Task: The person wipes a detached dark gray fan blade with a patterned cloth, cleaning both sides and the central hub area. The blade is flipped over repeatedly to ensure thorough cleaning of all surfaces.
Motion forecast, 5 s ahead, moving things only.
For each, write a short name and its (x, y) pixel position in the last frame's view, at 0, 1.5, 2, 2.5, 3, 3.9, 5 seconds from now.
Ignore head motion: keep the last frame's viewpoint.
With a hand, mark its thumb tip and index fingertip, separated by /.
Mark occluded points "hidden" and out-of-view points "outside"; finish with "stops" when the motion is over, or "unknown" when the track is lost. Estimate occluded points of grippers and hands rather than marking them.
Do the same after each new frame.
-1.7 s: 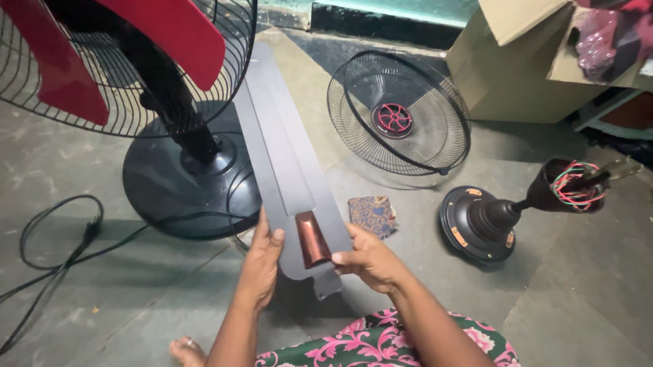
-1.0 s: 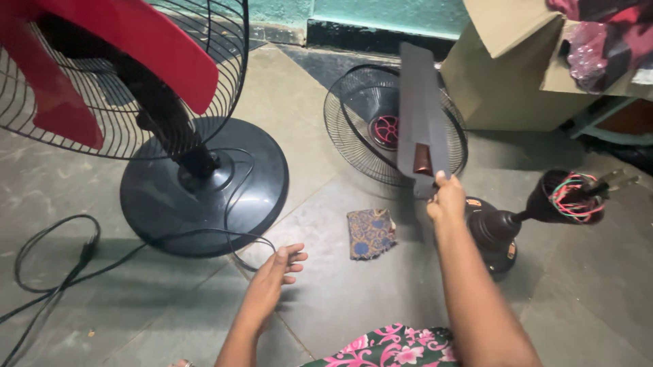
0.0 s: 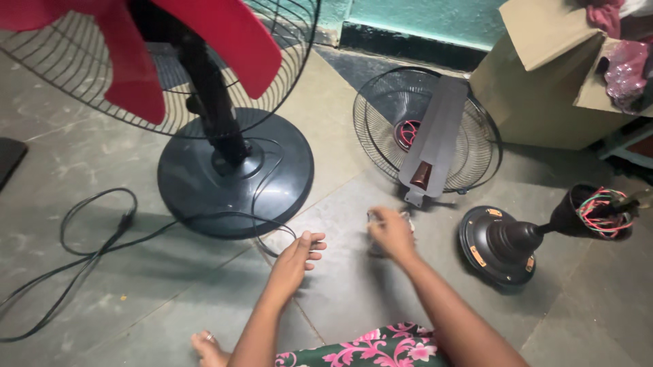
dark gray fan blade with copper trim: hidden outside outside outside outside (262, 237) (317, 241)
patterned blue and brown cloth: (388, 230) (388, 230) (388, 230) (388, 230) (388, 230) (392, 238) (410, 237)
left hand: (305, 234)/(322, 237) outside outside outside outside (183, 274)/(197, 275) (264, 267)/(263, 269)
right hand: (372, 226)/(377, 209) (319, 270)/(318, 253) (327, 259)/(324, 234) (321, 257)/(314, 235) (315, 271)/(308, 238) (368, 272)/(368, 254) (419, 235)/(422, 228)

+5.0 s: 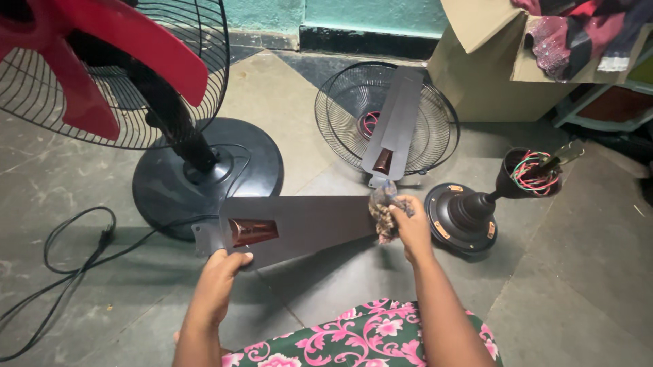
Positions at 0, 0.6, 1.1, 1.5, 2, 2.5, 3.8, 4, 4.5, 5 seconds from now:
patterned blue and brown cloth: (385, 212) (310, 206) (377, 199) (295, 218) (327, 210) (298, 208) (225, 224) (220, 222) (242, 212) (239, 214)
left hand: (245, 256)/(246, 258) (189, 217)/(225, 215) (204, 224)/(225, 226) (223, 223)/(231, 222) (223, 223)/(230, 221) (216, 217)/(234, 218) (167, 225)/(228, 198) (161, 228)/(215, 196) (157, 222)/(218, 192) (163, 220)/(219, 194)
right hand: (392, 208)/(395, 201) (311, 228)/(312, 208) (358, 205)/(375, 192) (282, 259)/(288, 225) (342, 190)/(327, 195) (287, 232)/(282, 207) (219, 243)/(213, 232) (218, 245)/(207, 234) (236, 223)/(231, 217) (232, 234)/(231, 222)

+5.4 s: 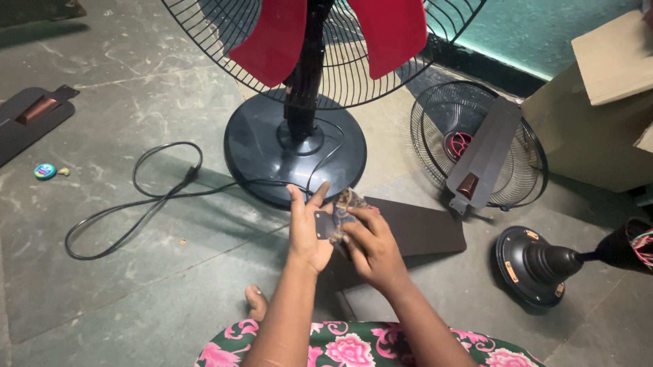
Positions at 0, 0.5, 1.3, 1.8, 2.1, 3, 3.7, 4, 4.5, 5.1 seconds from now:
patterned blue and brown cloth: (348, 212) (344, 210) (396, 222) (354, 194) (408, 218) (404, 221) (395, 217) (406, 217) (422, 214) (422, 211)
left hand: (288, 188)/(332, 181) (286, 187)/(329, 179) (329, 202)/(337, 188) (334, 196)/(344, 207) (341, 204)/(345, 195) (336, 200)/(334, 206) (342, 210)/(336, 214) (343, 210)/(339, 215) (334, 210)/(333, 214) (338, 209)/(334, 213)
right hand: (347, 239)/(345, 226) (325, 242)/(325, 230) (394, 243)/(390, 233) (340, 230)/(335, 207) (396, 240)/(394, 214) (386, 243)/(390, 218) (391, 247)/(380, 226) (400, 243)/(388, 222) (416, 227)/(414, 211) (413, 228)/(414, 205)

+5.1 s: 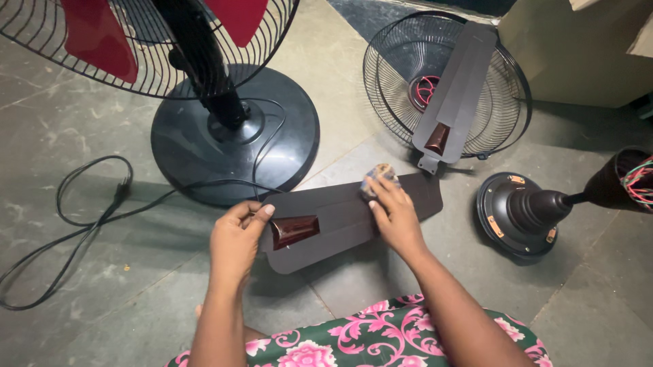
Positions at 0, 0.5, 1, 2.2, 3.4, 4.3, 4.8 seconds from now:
patterned blue and brown cloth: (379, 182) (334, 206) (334, 204) (288, 207) (386, 196) (435, 183) (426, 189)
left hand: (271, 207)/(271, 211) (288, 213)/(278, 215) (285, 211)/(279, 213) (263, 198)/(269, 205) (261, 200)/(266, 203) (268, 204)/(268, 203) (264, 205)/(263, 204)
right hand: (372, 203)/(369, 177) (335, 252)/(316, 221) (338, 246)/(316, 223) (303, 240)/(278, 212) (374, 206)/(374, 180) (424, 185)/(435, 174) (409, 190)/(421, 183)

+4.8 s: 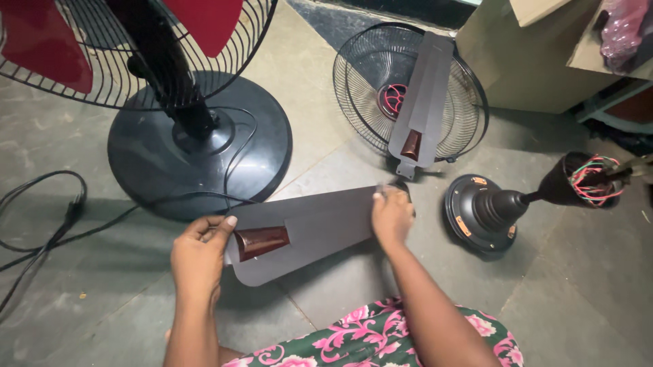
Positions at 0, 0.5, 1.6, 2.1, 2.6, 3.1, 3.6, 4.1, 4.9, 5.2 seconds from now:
patterned blue and brown cloth: (392, 196) (412, 203) (397, 209) (397, 213) (397, 213) (396, 208) (310, 227) (368, 193) (394, 185) (403, 186)
right hand: (376, 197)/(388, 190) (417, 204)/(410, 188) (394, 200)/(391, 190) (392, 205)/(388, 201) (396, 205)/(388, 201) (400, 204)/(397, 192) (316, 238)/(313, 229) (363, 196)/(365, 186) (389, 190)/(394, 178) (398, 192)/(403, 184)

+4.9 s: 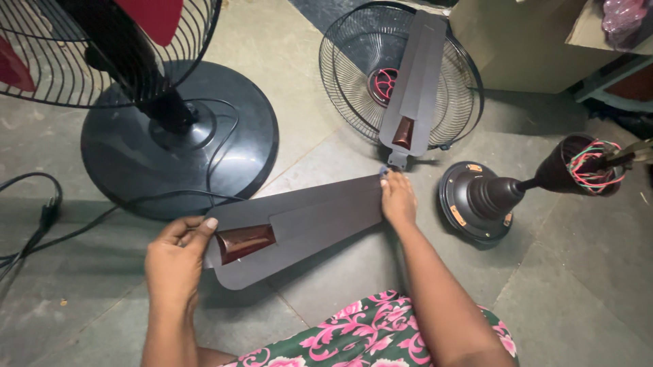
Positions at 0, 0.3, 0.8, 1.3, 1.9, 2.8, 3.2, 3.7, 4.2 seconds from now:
dark gray fan blade with copper trim: (304, 224) (304, 222) (307, 229) (304, 228) (285, 220) (296, 223) (301, 221) (302, 221) (305, 226)
patterned blue and brown cloth: (389, 176) (398, 177) (387, 200) (322, 224) (358, 202) (367, 172) (290, 200) (329, 180) (248, 211)
left hand: (212, 222)/(209, 220) (209, 221)/(207, 222) (208, 223)/(207, 224) (205, 223)/(205, 219) (152, 216)/(203, 202) (205, 224)/(219, 223) (207, 219)/(221, 216) (224, 234)/(229, 209) (215, 213)/(225, 212)
right hand: (383, 181)/(388, 169) (393, 184)/(398, 175) (378, 201)/(385, 205) (314, 264)/(320, 226) (367, 215)/(362, 201) (362, 180)/(362, 170) (279, 236)/(277, 202) (324, 195)/(324, 172) (245, 236)/(246, 214)

